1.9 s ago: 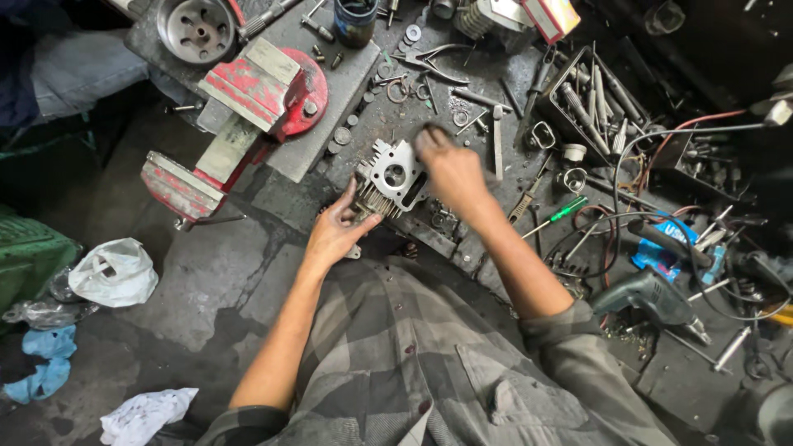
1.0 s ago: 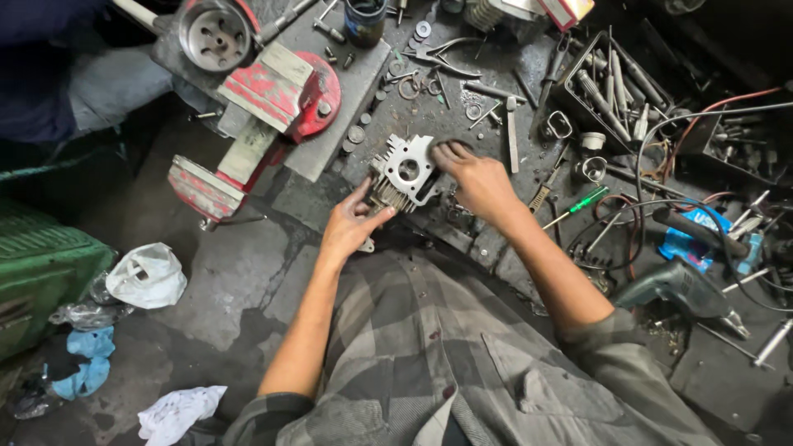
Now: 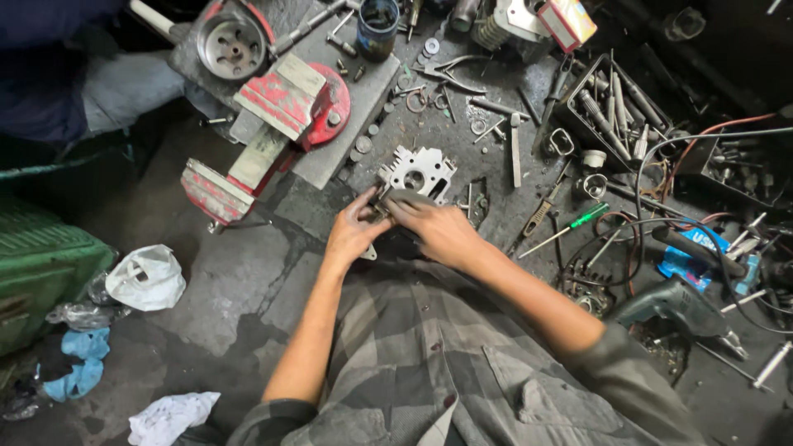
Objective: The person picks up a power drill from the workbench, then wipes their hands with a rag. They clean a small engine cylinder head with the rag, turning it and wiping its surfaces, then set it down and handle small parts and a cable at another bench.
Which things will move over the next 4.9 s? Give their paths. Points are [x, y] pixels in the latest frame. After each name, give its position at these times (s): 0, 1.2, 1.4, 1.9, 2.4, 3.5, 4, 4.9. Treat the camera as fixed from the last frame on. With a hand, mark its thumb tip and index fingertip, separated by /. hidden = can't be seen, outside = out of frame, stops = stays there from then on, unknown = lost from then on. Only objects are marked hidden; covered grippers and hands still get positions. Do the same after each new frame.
dirty olive-grey rag: [406, 202] [467, 153] [423, 180] [417, 185] [417, 185] [469, 210] [430, 178] [469, 164]
right hand: [434, 226]/[398, 191] [457, 188]/[443, 130] [431, 213]/[404, 159] [421, 217]/[428, 150] [441, 205]/[425, 161] [472, 181]/[474, 156] [432, 217]/[400, 174] [485, 181]/[451, 128]

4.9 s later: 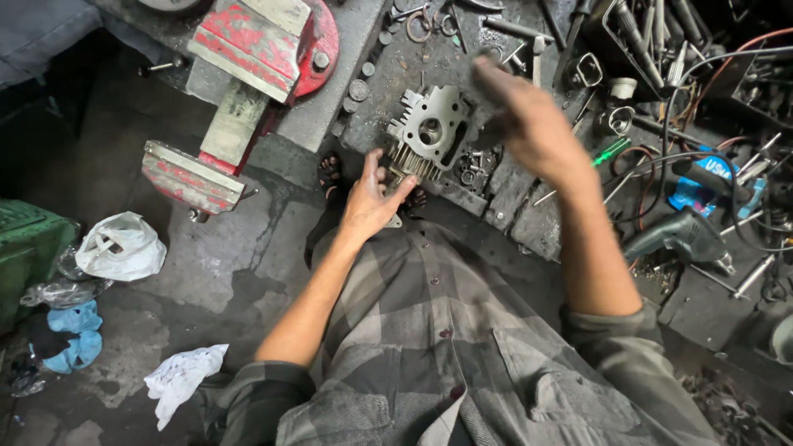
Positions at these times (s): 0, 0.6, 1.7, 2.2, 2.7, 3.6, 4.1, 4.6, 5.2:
silver finned engine cylinder head: [425, 135] [420, 136] [438, 123] [437, 114] [423, 118] [432, 126] [438, 133] stops
dirty olive-grey rag: [493, 111] [445, 100] [416, 131] [421, 113] [409, 148] [458, 111] [504, 159] [398, 144] [333, 163]
left hand: [413, 182]/[381, 150] [410, 183]/[379, 151] [407, 178]/[349, 133] [404, 177]/[351, 132] [404, 174]/[355, 129] [484, 181]/[475, 107] [497, 230]/[492, 200] [405, 153]/[425, 127] [316, 148]/[341, 143]
right hand: [510, 130]/[473, 68] [450, 139]/[433, 80] [432, 173]/[403, 124] [437, 175]/[408, 130] [428, 173]/[410, 124] [472, 158]/[432, 135] [523, 108]/[495, 97] [421, 193]/[414, 134] [476, 228]/[409, 216]

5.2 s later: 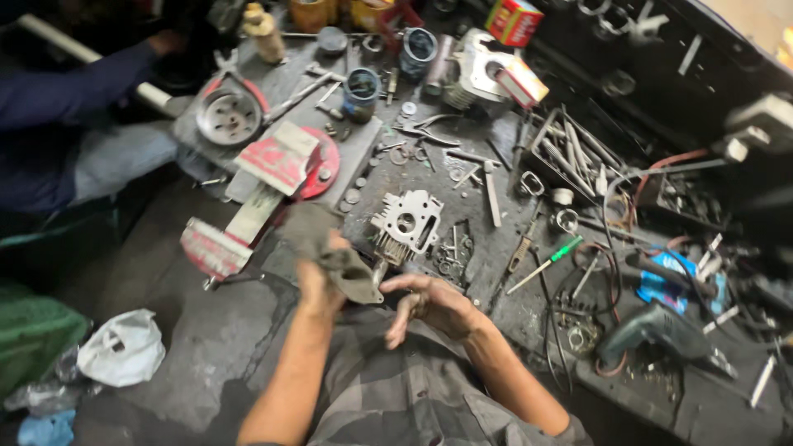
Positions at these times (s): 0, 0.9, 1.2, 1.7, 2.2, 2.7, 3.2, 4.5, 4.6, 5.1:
silver finned engine cylinder head: [406, 225] [406, 225] [400, 223] [410, 232] [389, 225] [406, 228] [400, 219] [420, 214] [411, 218] [405, 224]
dirty olive-grey rag: [328, 250] [504, 235] [411, 231] [461, 203] [409, 225] [463, 212] [415, 217] [375, 226] [377, 262] [395, 296]
left hand: [315, 237]/[337, 236] [387, 263]/[391, 254] [375, 288]/[366, 267] [379, 284]/[368, 263] [374, 296]/[361, 264] [363, 292]/[349, 264] [363, 290]/[357, 267] [362, 290]/[362, 275] [362, 288]/[361, 271] [354, 285]/[348, 253]
right hand: [437, 293]/[386, 289] [494, 234]/[492, 233] [411, 268]/[419, 244] [455, 238]/[446, 213] [437, 245]/[418, 226] [470, 205]/[463, 200] [414, 255]/[416, 231] [399, 252]/[388, 217] [409, 268]/[391, 232] [416, 294]/[396, 276]

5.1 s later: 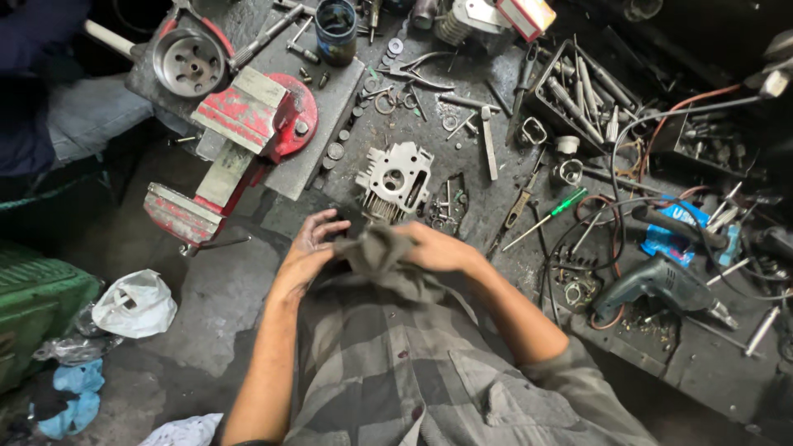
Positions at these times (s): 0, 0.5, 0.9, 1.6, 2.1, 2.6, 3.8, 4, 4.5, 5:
silver finned engine cylinder head: [393, 181] [391, 181] [390, 185] [400, 199] [405, 197] [367, 179] stops
dirty olive-grey rag: [384, 256] [482, 227] [463, 219] [468, 250] [461, 196] [397, 206] [398, 183] [412, 227] [401, 191] [495, 168]
left hand: [342, 246]/[336, 213] [377, 265]/[361, 218] [375, 228]/[363, 212] [451, 119]/[451, 82] [386, 229]/[369, 182] [352, 226]/[333, 177] [331, 214]/[324, 195] [327, 213]/[323, 196] [336, 206]/[333, 193] [330, 213]/[330, 203]
right hand: [405, 254]/[385, 236] [493, 239]/[487, 218] [478, 241]/[474, 220] [487, 258]/[486, 238] [469, 210]/[465, 179] [442, 214]/[427, 193] [399, 253]/[380, 204] [465, 236]/[443, 207] [395, 232]/[371, 191] [495, 173]/[494, 172]

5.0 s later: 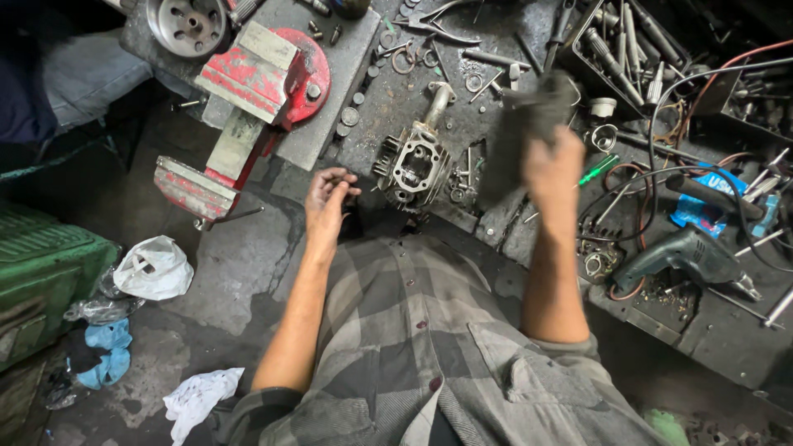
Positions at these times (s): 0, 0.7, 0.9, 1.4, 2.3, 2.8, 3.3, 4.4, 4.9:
silver finned engine cylinder head: [413, 167] [413, 167] [421, 179] [423, 180] [414, 169] [412, 171] [412, 168] [424, 159] [424, 159]
dirty olive-grey rag: [523, 134] [415, 134] [427, 138] [422, 137] [439, 105] [437, 102] [433, 104] [395, 184] [411, 176]
left hand: [345, 182]/[344, 172] [378, 199]/[371, 177] [385, 191]/[374, 177] [386, 185]/[366, 169] [388, 185]/[364, 168] [388, 183]/[362, 161] [388, 183]/[359, 159] [356, 164]/[365, 156] [398, 196]/[401, 171]
right hand: [522, 139]/[521, 138] [435, 157]/[434, 138] [447, 159]/[434, 131] [446, 153]/[431, 147] [426, 140]/[420, 114] [413, 119]/[418, 116] [423, 120]/[404, 109] [453, 185]/[451, 162] [410, 212]/[419, 148]

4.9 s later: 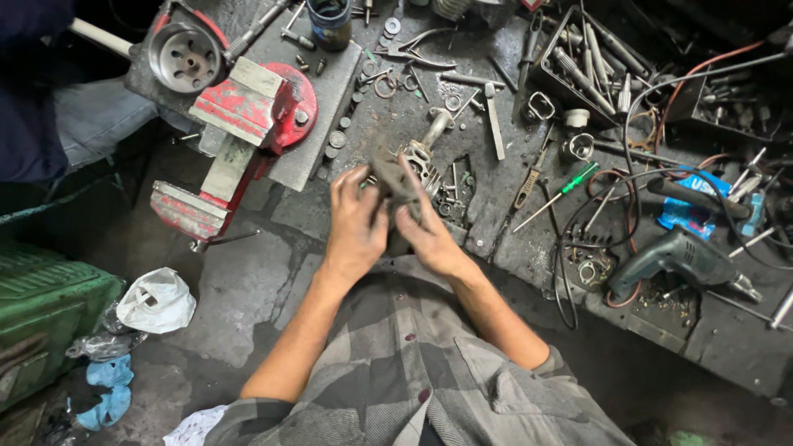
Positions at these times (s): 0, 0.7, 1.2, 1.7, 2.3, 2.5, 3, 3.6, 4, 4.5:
dirty olive-grey rag: [394, 190] [375, 256] [469, 154] [427, 173] [327, 207] [325, 188] [364, 197] [423, 195] [470, 206] [490, 242]
left hand: [384, 210]/[385, 186] [340, 223]/[340, 170] [283, 185]/[350, 139] [360, 221]/[412, 200] [325, 170]/[337, 170] [315, 151]/[335, 165] [352, 155]/[364, 171] [405, 152]/[414, 167] [452, 172]/[455, 184] [485, 210]/[476, 213]
right hand: [393, 222]/[400, 163] [385, 234]/[367, 237] [481, 142]/[469, 120] [425, 158]/[430, 134] [346, 252]/[342, 207] [346, 230]/[332, 204] [357, 213]/[373, 187] [437, 216]/[442, 207] [517, 214]/[531, 212] [498, 240]/[505, 226]

